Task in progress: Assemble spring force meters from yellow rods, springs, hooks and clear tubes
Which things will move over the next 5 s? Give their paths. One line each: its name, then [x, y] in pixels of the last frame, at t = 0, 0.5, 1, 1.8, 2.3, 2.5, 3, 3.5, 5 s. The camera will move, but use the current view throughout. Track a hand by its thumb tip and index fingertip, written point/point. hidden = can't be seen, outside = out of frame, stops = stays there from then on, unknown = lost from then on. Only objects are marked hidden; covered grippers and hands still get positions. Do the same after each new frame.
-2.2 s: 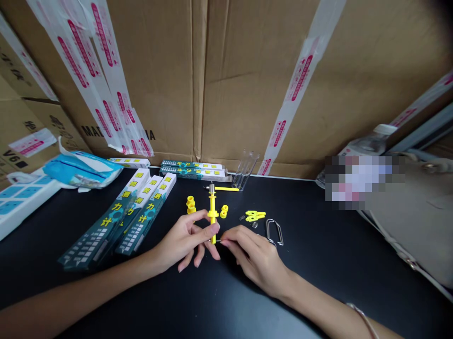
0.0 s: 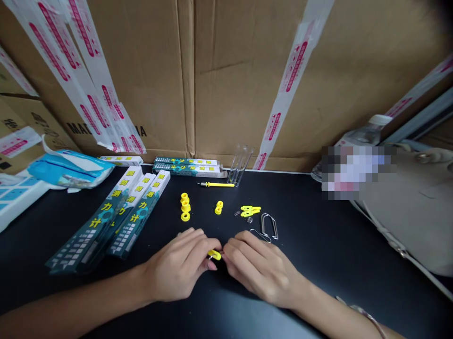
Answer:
yellow rod with spring: [213, 253] [212, 255] [209, 258] [215, 253] [214, 250] [207, 243] [206, 261] [202, 258] [213, 240]
metal wire hook: [211, 258] [207, 253] [203, 256] [208, 250] [208, 246] [206, 241] [204, 257] [205, 259] [241, 226]
left hand: [213, 257]/[220, 254] [223, 258]/[207, 271] [214, 256]/[203, 275] [221, 257]/[215, 267] [220, 253]/[213, 263] [219, 247]/[208, 260] [225, 263]/[204, 270] [213, 251]/[206, 262] [214, 241]/[218, 239]
right hand: [226, 255]/[223, 258] [222, 259]/[231, 279] [220, 264]/[229, 286] [225, 256]/[229, 282] [225, 248]/[225, 272] [224, 244]/[223, 268] [220, 241]/[223, 265] [221, 243]/[221, 265] [250, 217]/[248, 225]

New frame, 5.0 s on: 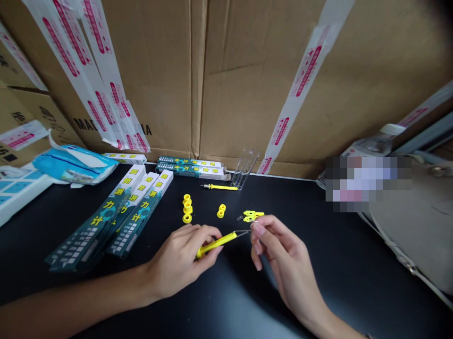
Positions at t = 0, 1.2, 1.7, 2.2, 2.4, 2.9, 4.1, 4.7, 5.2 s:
yellow rod with spring: [214, 245] [205, 228] [192, 218] [192, 219] [193, 228] [191, 238] [198, 231] stops
metal wire hook: [244, 232] [226, 248] [211, 247] [186, 263] [186, 266] [184, 273] [170, 281] [180, 267] [180, 268]
flat yellow slotted connector: [253, 214] [253, 214] [253, 214] [253, 214] [251, 212] [251, 204] [224, 229] [221, 230] [220, 232]
left hand: [215, 246]/[220, 243] [207, 214]/[200, 215] [193, 199]/[195, 206] [203, 213]/[209, 216] [207, 222]/[211, 223] [209, 225]/[218, 224] [216, 227]/[213, 226] stops
right hand: [255, 224]/[252, 232] [227, 252]/[218, 242] [236, 235]/[225, 233] [261, 207]/[253, 206] [257, 208]/[252, 210] [257, 206]/[256, 208] [227, 236]/[218, 229] [222, 239]/[212, 226] [222, 239]/[211, 228]

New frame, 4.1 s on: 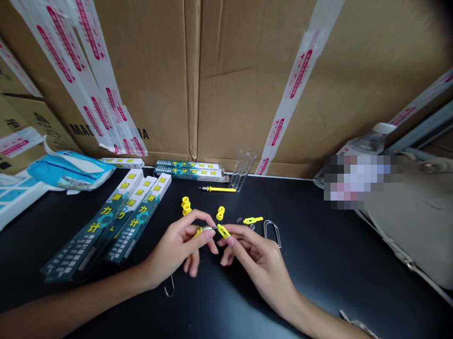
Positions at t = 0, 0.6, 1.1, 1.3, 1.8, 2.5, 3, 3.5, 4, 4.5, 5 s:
yellow rod with spring: [197, 234] [196, 233] [197, 233] [196, 235] [196, 244] stops
metal wire hook: [170, 287] [180, 273] [181, 273] [178, 275] [168, 291] [170, 291] stops
left hand: [216, 230]/[213, 229] [214, 228]/[212, 228] [216, 229]/[211, 228] [214, 227]/[213, 229] [218, 237]/[217, 237] [215, 237]/[216, 234] [214, 236]/[214, 234] [212, 238]/[211, 240] [211, 236]/[213, 234] stops
right hand: [227, 239]/[218, 232] [223, 243]/[212, 229] [222, 242]/[211, 231] [224, 240]/[214, 226] [222, 236]/[214, 236] [224, 238]/[211, 236] [225, 242]/[210, 244] [224, 242]/[209, 242] [224, 243]/[209, 242] [222, 243]/[209, 243] [225, 241]/[224, 242]

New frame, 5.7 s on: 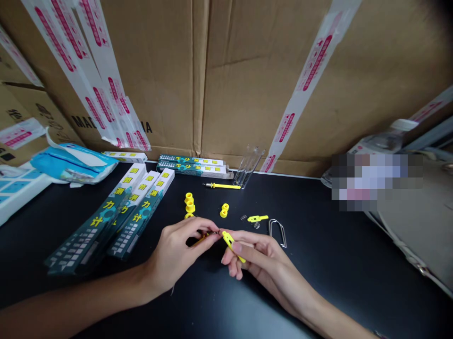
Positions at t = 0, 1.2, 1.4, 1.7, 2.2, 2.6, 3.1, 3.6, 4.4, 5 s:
metal wire hook: [172, 290] [176, 290] [177, 291] [179, 294] stops
flat yellow slotted connector: [230, 242] [227, 240] [227, 238] [229, 239] [225, 239] [225, 239] [225, 239] [223, 238] stops
right hand: [231, 242]/[217, 237] [223, 246]/[229, 253] [223, 243]/[230, 251] [226, 244]/[233, 252] [224, 244]/[230, 254] [224, 245]/[230, 257] [223, 245]/[230, 257] [221, 244]/[229, 257] [219, 242]/[224, 253] [216, 243]/[224, 251]

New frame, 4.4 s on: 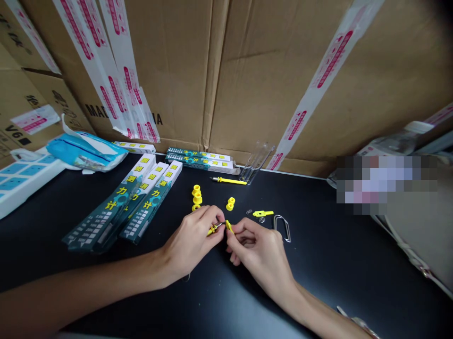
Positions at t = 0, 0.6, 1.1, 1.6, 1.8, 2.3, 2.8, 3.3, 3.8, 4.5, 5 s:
metal wire hook: [189, 277] [189, 277] [186, 280] [184, 278] [181, 278] [176, 273] [190, 274] [182, 282] [179, 281] stops
left hand: [219, 227]/[224, 226] [218, 227]/[223, 226] [217, 229]/[216, 225] [220, 225]/[210, 223] [223, 224]/[210, 223] [225, 222]/[209, 223] [230, 228]/[225, 224] [225, 219]/[216, 241] [229, 216]/[215, 242] [227, 217]/[213, 242] [226, 215]/[212, 241]
right hand: [226, 231]/[231, 241] [224, 232]/[230, 240] [223, 227]/[231, 237] [224, 237]/[234, 243] [230, 228]/[235, 240] [228, 230]/[226, 227] [234, 219]/[237, 237] [232, 222]/[233, 238] [230, 233]/[230, 246] [230, 237]/[229, 252] [227, 235]/[232, 246]

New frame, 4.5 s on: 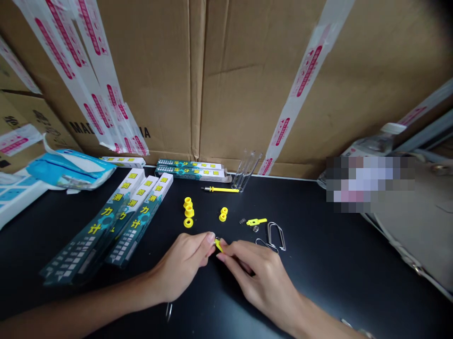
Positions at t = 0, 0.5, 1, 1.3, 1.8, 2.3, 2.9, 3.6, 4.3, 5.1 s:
yellow rod with spring: hidden hidden hidden hidden [217, 243] [221, 247] [213, 249] [213, 246] [213, 249] [188, 282]
metal wire hook: [168, 312] [167, 310] [167, 310] [166, 310] [174, 309] [169, 314] [187, 304] [188, 301] [186, 301] [178, 309]
flat yellow slotted connector: [219, 246] [224, 248] [223, 245] [227, 246] [236, 236] [234, 234] [237, 226] [237, 226] [236, 229] [228, 240]
left hand: [218, 233]/[205, 261] [217, 231]/[204, 260] [217, 234]/[205, 262] [218, 234]/[206, 262] [218, 234]/[208, 266] [222, 246]/[209, 274] [227, 249]/[218, 266] [225, 246]/[222, 259] [226, 248]/[221, 252] [227, 246]/[219, 260]
right hand: [222, 254]/[222, 270] [219, 252]/[225, 262] [217, 249]/[215, 256] [218, 248]/[214, 249] [230, 238]/[226, 237] [229, 239]/[229, 223] [239, 230]/[235, 212] [241, 229]/[233, 215] [236, 232]/[231, 221] [228, 246]/[227, 229]

